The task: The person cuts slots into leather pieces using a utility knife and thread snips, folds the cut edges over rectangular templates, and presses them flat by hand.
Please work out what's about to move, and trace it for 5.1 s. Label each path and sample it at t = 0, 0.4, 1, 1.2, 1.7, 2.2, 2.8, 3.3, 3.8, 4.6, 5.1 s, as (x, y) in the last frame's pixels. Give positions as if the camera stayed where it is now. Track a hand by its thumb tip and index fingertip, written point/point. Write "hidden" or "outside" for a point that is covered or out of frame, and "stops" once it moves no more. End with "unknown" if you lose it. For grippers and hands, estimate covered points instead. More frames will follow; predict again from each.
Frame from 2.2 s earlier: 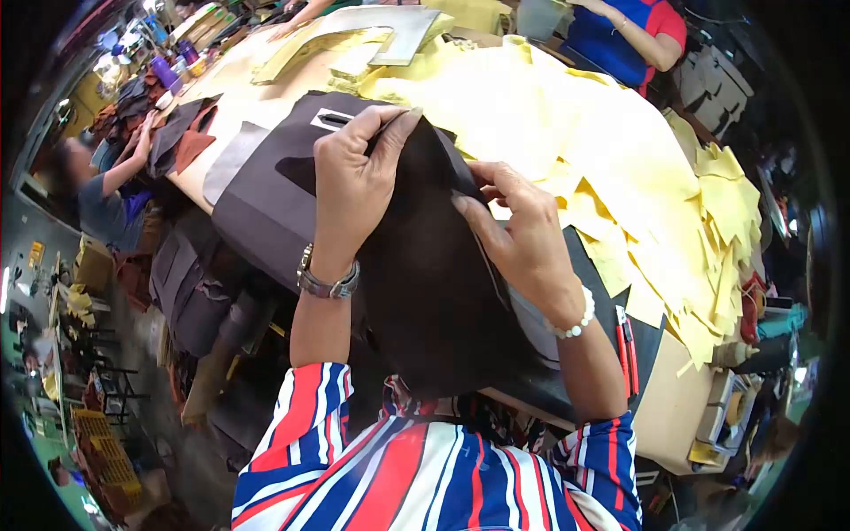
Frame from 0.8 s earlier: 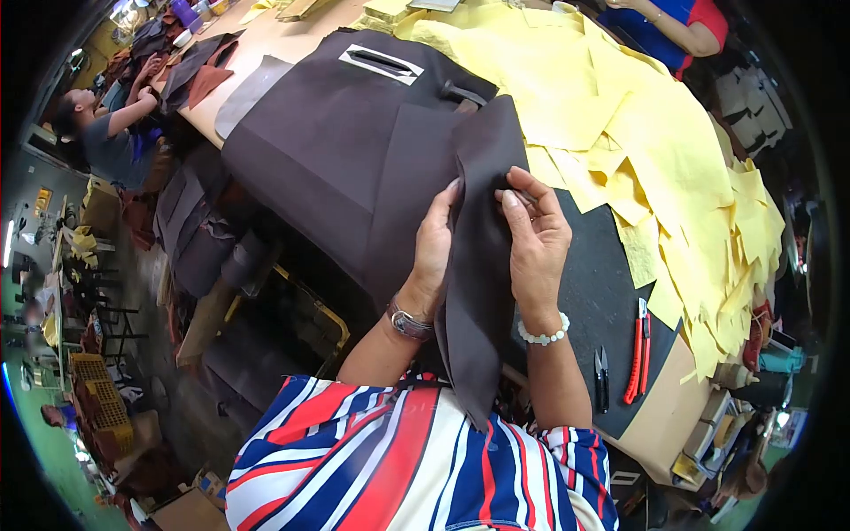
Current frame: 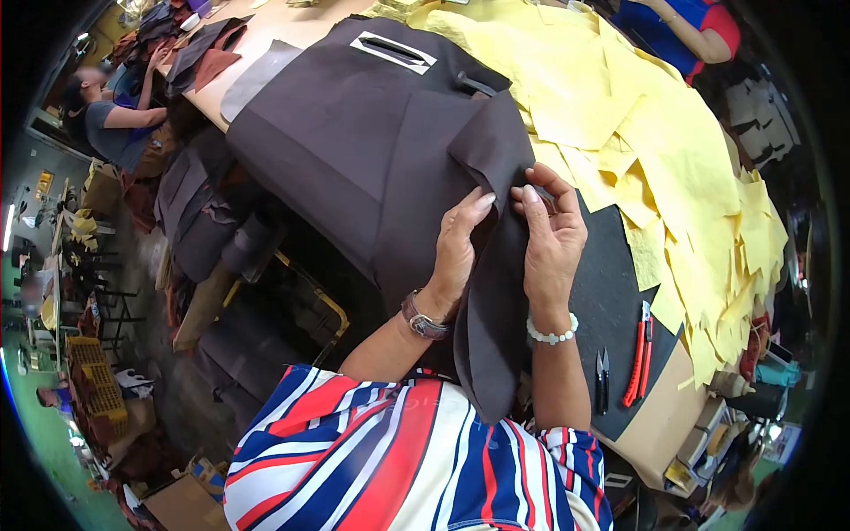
dark brown leather piece with rectangular slot templates: (486, 259) (486, 260) (487, 261) (486, 262) (482, 263) (271, 290) (475, 277) (496, 260) (491, 272) (496, 280) (492, 281)
red utility knife: (640, 353) (640, 353) (640, 353) (640, 353) (640, 353) (640, 353) (640, 353) (640, 353) (640, 353) (644, 348) (604, 304)
black thread snips: (602, 381) (602, 381) (602, 381) (602, 381) (602, 381) (602, 381) hidden hidden (624, 412) (602, 385) (602, 385)
left hand: (471, 191)/(507, 186) (468, 195)/(489, 185) (469, 193)/(498, 186) (477, 191)/(500, 189) (479, 181)/(487, 182) (195, 242)/(240, 185) (610, 180)/(601, 173) (548, 386)/(580, 330) (541, 409)/(582, 391) (570, 311)/(582, 259) (567, 302)/(570, 246)
right hand: (525, 191)/(533, 166) (527, 192)/(534, 169) (528, 193)/(533, 170) (514, 197)/(523, 180) (536, 195)/(534, 195) (414, 254)/(406, 244) (595, 351)/(651, 295) (606, 393)/(627, 378) (618, 424)/(627, 417) (641, 367)/(650, 365) (604, 328)/(621, 293)

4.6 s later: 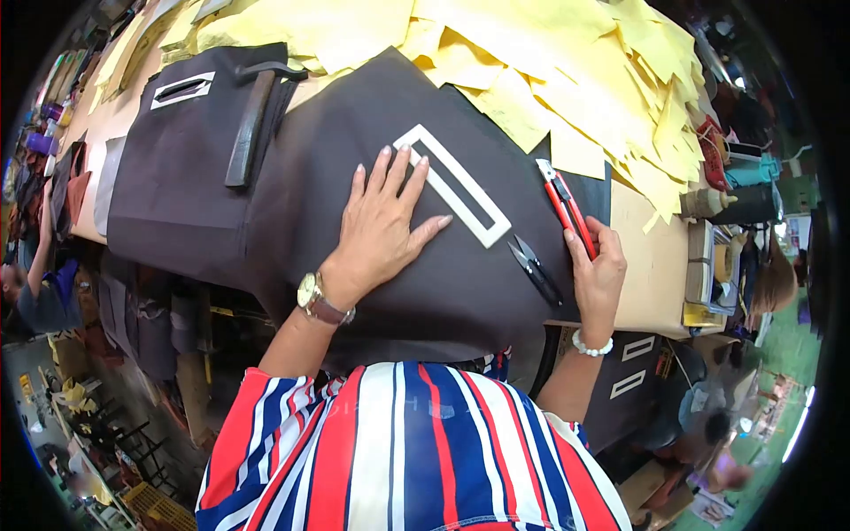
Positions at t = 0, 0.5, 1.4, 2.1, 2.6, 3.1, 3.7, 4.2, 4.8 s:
dark brown leather piece with rectangular slot templates: (379, 226) (376, 228) (376, 228) (376, 228) (376, 228) (384, 222) (384, 246) (388, 245) (403, 245)
red utility knife: (567, 210) (468, 187) (431, 160) (468, 210) (547, 223) (552, 188) stops
black thread snips: (535, 271) (535, 271) (535, 271) (535, 271) (535, 271) (533, 268) (469, 194) (468, 224) (467, 222)
left hand: (442, 217)/(423, 158) (434, 209)/(402, 152) (434, 208)/(400, 154) (437, 208)/(402, 156) (366, 185)/(323, 120) (290, 128)/(295, 141) (381, 142)/(363, 166) (400, 168)/(384, 158) (403, 162)/(376, 175)
right hand: (573, 233)/(586, 224) (487, 215)/(479, 167) (467, 179)/(454, 148) (526, 240)/(500, 206) (570, 246)/(563, 215) (544, 272)/(559, 248) (474, 191)/(460, 180) (476, 211)/(448, 205) (472, 202)/(467, 200)

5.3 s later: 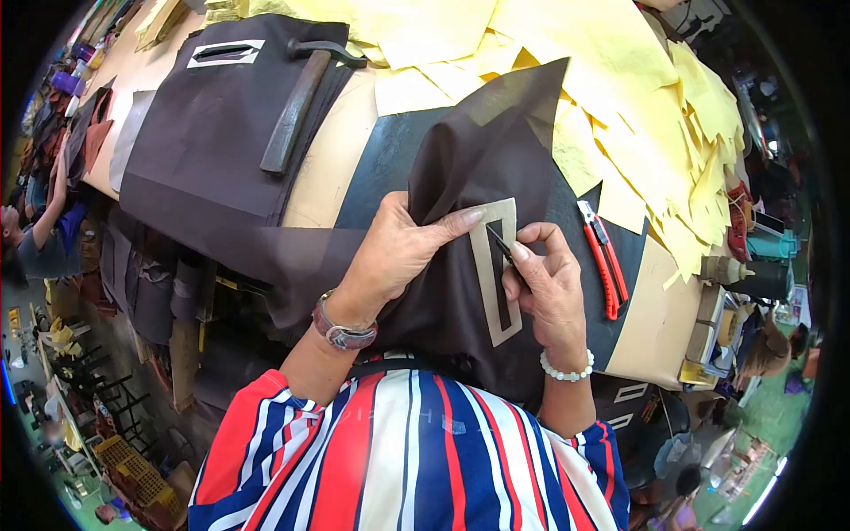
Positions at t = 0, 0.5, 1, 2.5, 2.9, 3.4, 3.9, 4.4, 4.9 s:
dark brown leather piece with rectangular slot templates: (438, 265) (448, 242) (457, 244) (445, 261) (407, 233) (214, 190) (253, 160) (355, 203) (364, 204)
black thread snips: (509, 256) (507, 266) (520, 263) (534, 183) (574, 273) (619, 260) (567, 270) (521, 266) (522, 263)
left hand: (477, 209)/(478, 203) (481, 215)/(481, 211) (491, 227)/(493, 227) (487, 226)/(495, 208) (387, 149)/(334, 90) (128, 66)/(129, 58) (397, 149)/(389, 145) (498, 197)/(506, 194) (498, 219)/(503, 218)
right hand: (516, 243)/(517, 236) (522, 273)/(522, 260) (536, 261)/(537, 254) (511, 187)/(508, 181) (543, 296)/(546, 274) (636, 257)/(617, 211) (584, 255)/(558, 230) (536, 253)/(531, 240) (534, 247)/(534, 239)

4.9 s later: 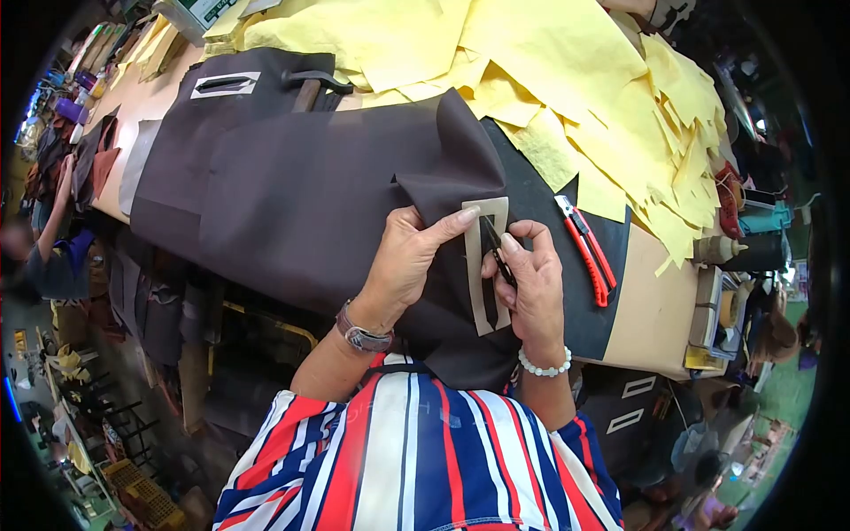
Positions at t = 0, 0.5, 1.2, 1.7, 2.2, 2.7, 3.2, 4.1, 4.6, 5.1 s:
dark brown leather piece with rectangular slot templates: (359, 219) (357, 219) (368, 210) (369, 213) (379, 216) (365, 225) (354, 219) (389, 234) (387, 236) (370, 232)
black thread snips: (499, 252) (496, 255) (487, 263) (533, 283) (513, 262) (526, 189) (534, 202) stops
left hand: (469, 211)/(475, 211) (462, 208)/(467, 203) (470, 218)/(474, 215) (465, 208)/(470, 199) (483, 231)/(488, 222) (438, 215)/(445, 200) (400, 197)/(405, 182) (438, 278)/(452, 268) (438, 277)/(447, 268) (400, 268)/(395, 248)
right hand: (507, 235)/(509, 230) (502, 240)/(506, 237) (503, 247)/(505, 253) (531, 256)/(542, 237) (515, 241)/(510, 226) (514, 193)/(527, 176) (488, 280)/(503, 226) (524, 300)/(519, 273) (469, 273)/(486, 219) (448, 264)/(465, 206)

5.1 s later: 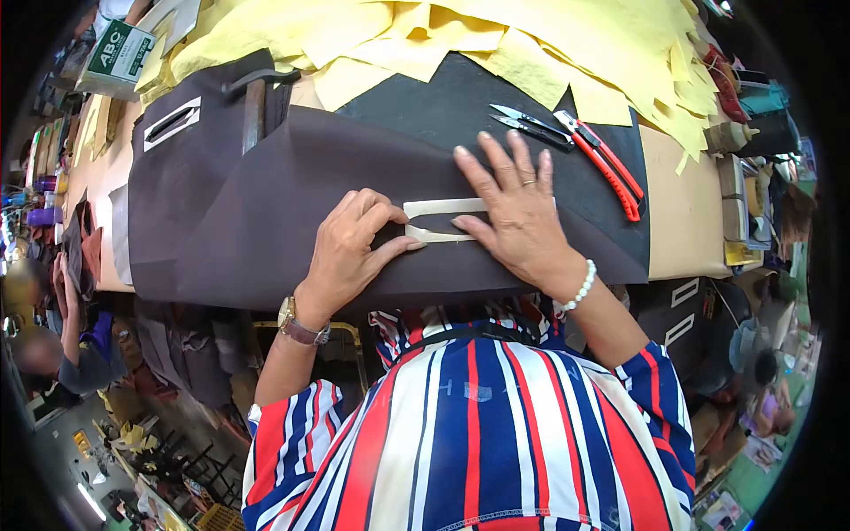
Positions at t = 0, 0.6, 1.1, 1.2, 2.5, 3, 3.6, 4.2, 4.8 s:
dark brown leather piece with rectangular slot templates: (365, 212) (344, 209) (187, 182) (196, 127) (515, 159) (473, 123) (468, 133) (471, 145) (466, 145)
left hand: (411, 240)/(398, 221) (407, 254)/(396, 231) (387, 125)/(222, 105) (349, 86)/(267, 24) (453, 203)/(456, 164) (465, 212)/(452, 199) (459, 214)/(469, 199) (459, 214)/(465, 199) (411, 230)/(404, 220)
right hand: (461, 220)/(458, 152) (416, 208)/(410, 121) outside outside (550, 214)/(531, 161) outside (526, 205)/(510, 179) (485, 190)/(483, 141) (435, 208)/(422, 145)

